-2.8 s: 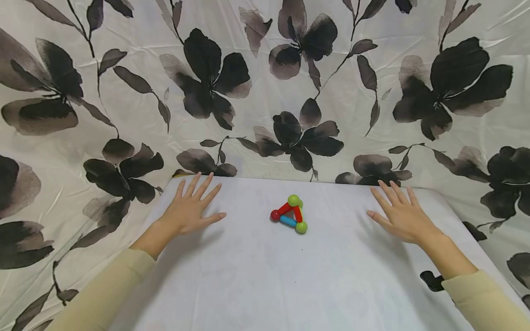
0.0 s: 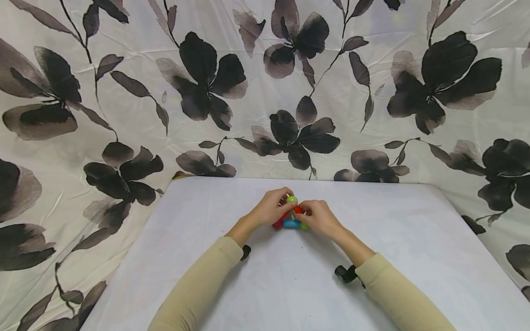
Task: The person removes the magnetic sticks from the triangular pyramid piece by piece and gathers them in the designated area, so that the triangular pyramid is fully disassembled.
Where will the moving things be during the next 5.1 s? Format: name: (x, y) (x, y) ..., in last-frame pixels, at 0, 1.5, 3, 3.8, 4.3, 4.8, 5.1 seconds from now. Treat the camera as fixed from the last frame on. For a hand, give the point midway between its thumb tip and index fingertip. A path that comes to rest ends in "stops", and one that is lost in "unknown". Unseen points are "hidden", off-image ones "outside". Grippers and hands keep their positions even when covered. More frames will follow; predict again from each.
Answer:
green magnetic ball: (291, 200) (265, 209) (263, 221) stops
red magnetic stick: (284, 215) (274, 221) (275, 227) (272, 227) (273, 226) (276, 229) (277, 230)
red magnetic stick: (298, 211) (319, 212) (320, 221) (325, 221) (325, 221) (325, 217) (328, 217)
red magnetic ball: (277, 224) (283, 234) (288, 234) (287, 237) stops
green magnetic ball: (305, 226) (308, 222) (311, 220) (313, 218) stops
left hand: (288, 201) (259, 207) (256, 220) stops
right hand: (287, 213) (308, 214) (310, 215) (268, 230) (267, 229) (271, 232) (272, 231)

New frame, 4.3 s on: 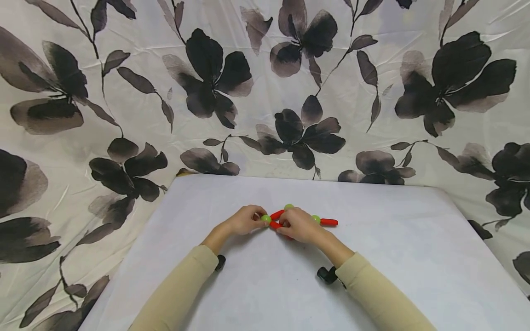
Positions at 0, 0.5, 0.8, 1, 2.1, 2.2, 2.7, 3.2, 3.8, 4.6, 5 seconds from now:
green magnetic ball: (265, 220) (264, 218) (264, 218) (264, 218) (264, 218) (264, 219) (265, 220) (266, 221) (264, 222) (265, 213) (275, 195)
red magnetic stick: (276, 225) (279, 228) (279, 229) (279, 229) (282, 232) stops
red magnetic stick: (329, 222) (329, 218) (331, 218) (331, 218) (331, 218) (331, 218) (331, 218) (331, 218) (341, 225) hidden hidden
left hand: (260, 220) (258, 218) (258, 217) (258, 218) (260, 219) (259, 218) (260, 219) (260, 221) (259, 222) (259, 212) (268, 194)
right hand: (270, 228) (274, 231) (274, 230) (275, 227) (270, 216) (270, 216) (271, 217) (271, 217) (276, 216) (287, 211) (286, 211)

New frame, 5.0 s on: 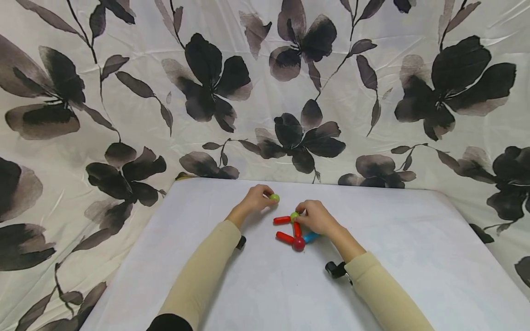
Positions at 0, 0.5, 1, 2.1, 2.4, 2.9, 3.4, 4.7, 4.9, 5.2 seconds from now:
red magnetic stick: (282, 220) (282, 220) (282, 220) (283, 219) (283, 220) (283, 221) (267, 217) (237, 217) stops
left hand: (267, 198) (271, 189) (264, 190) (271, 221) (272, 222) (271, 223) (257, 220) (231, 216) (240, 216) (261, 229)
right hand: (286, 215) (287, 216) (286, 216) (286, 215) (286, 216) (286, 216) (288, 214) (288, 213) (291, 211) (297, 225)

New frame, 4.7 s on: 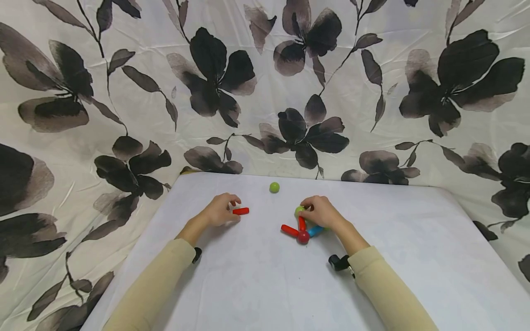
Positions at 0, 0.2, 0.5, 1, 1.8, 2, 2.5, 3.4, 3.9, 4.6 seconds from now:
red magnetic stick: (290, 231) (290, 231) (290, 231) (291, 231) (290, 236) (291, 237) (264, 230) (236, 222) (244, 224) (243, 225)
left hand: (234, 210) (244, 211) (264, 223) (283, 232) (281, 238) (282, 239) (256, 233) (229, 223) (235, 225) (261, 221)
right hand: (291, 208) (294, 206) (299, 220) (294, 237) (294, 236) (295, 237) (296, 236) (296, 236) (296, 236) (306, 226)

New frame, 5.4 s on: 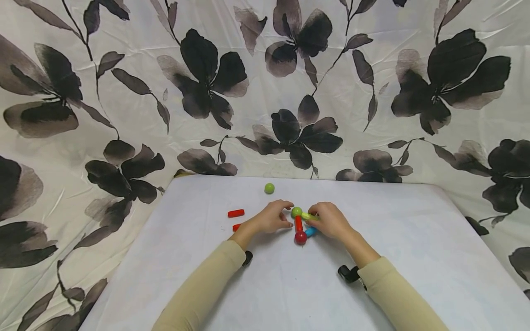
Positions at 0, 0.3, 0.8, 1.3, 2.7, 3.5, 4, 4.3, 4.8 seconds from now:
green magnetic ball: (296, 212) (295, 213) (294, 218) (293, 219) (289, 219) (287, 217) (287, 213) (291, 200) (294, 191)
red magnetic stick: (298, 223) (298, 225) (299, 231) (299, 232) (295, 228) (296, 231) (299, 235) stops
red magnetic ball: (301, 238) (301, 239) (305, 245) (305, 246) (305, 246) (309, 248) stops
left hand: (285, 215) (288, 214) (286, 220) (285, 222) (283, 222) (282, 219) (282, 215) (285, 201) (286, 191)
right hand: (299, 217) (297, 218) (293, 221) (295, 222) (286, 231) (288, 233) (297, 233) (303, 234) (302, 242)

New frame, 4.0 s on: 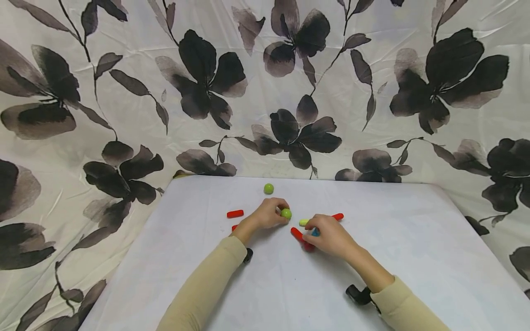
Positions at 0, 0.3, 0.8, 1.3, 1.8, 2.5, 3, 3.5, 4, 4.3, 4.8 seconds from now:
green magnetic ball: (286, 213) (290, 200) (293, 192) (289, 192) stops
red magnetic stick: (297, 234) (297, 234) (297, 234) (297, 234) (298, 236) (294, 240) (295, 241) (287, 240) (264, 244) (248, 239) (228, 233)
left hand: (281, 215) (284, 201) (285, 191) (290, 212) (290, 236) (286, 241) (285, 241) (280, 243) (256, 246) (240, 241) (222, 235)
right hand: (296, 233) (302, 234) (301, 242) (300, 244) (299, 244) (298, 244) (298, 244) (300, 241) stops

